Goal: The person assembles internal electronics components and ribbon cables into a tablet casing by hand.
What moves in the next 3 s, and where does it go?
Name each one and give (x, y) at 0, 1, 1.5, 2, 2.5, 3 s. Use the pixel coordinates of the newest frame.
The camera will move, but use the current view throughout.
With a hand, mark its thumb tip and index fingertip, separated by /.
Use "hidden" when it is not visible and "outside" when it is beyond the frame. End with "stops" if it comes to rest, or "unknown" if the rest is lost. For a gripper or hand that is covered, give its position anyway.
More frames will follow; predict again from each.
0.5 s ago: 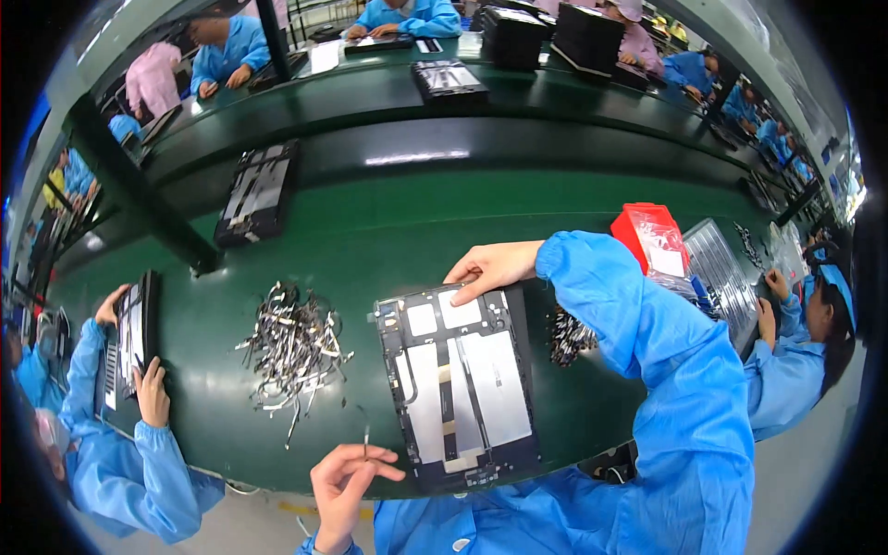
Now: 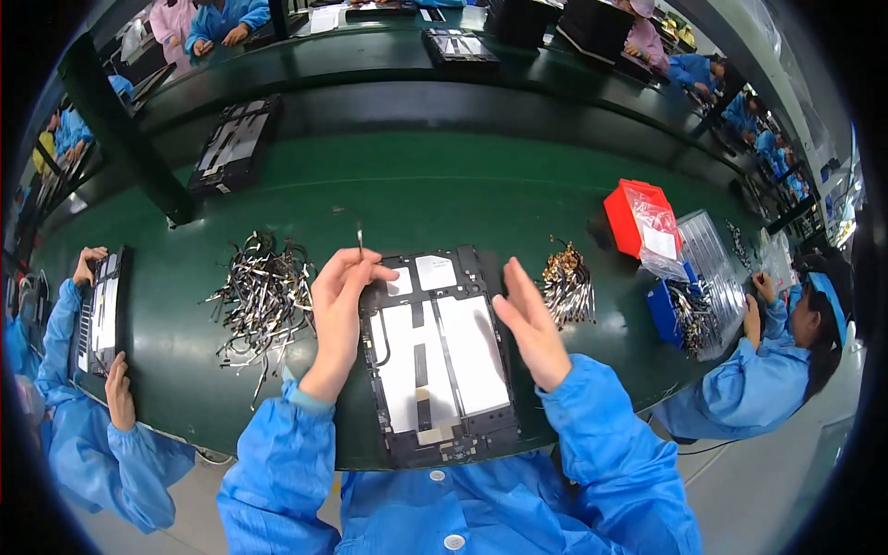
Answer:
thin black ribbon cable: (361, 244) (409, 338) (407, 337) (403, 345) (405, 341) (401, 332)
left hand: (364, 257)/(375, 254) (373, 413)/(364, 385) (391, 401)/(376, 373) (406, 404)/(394, 396) (436, 408)/(408, 384) (438, 406)/(404, 381)
right hand: (491, 299)/(512, 258) (406, 355)/(400, 342) (405, 349)/(400, 336) (405, 351)/(399, 338) (416, 332)/(403, 308) (408, 308)/(399, 290)

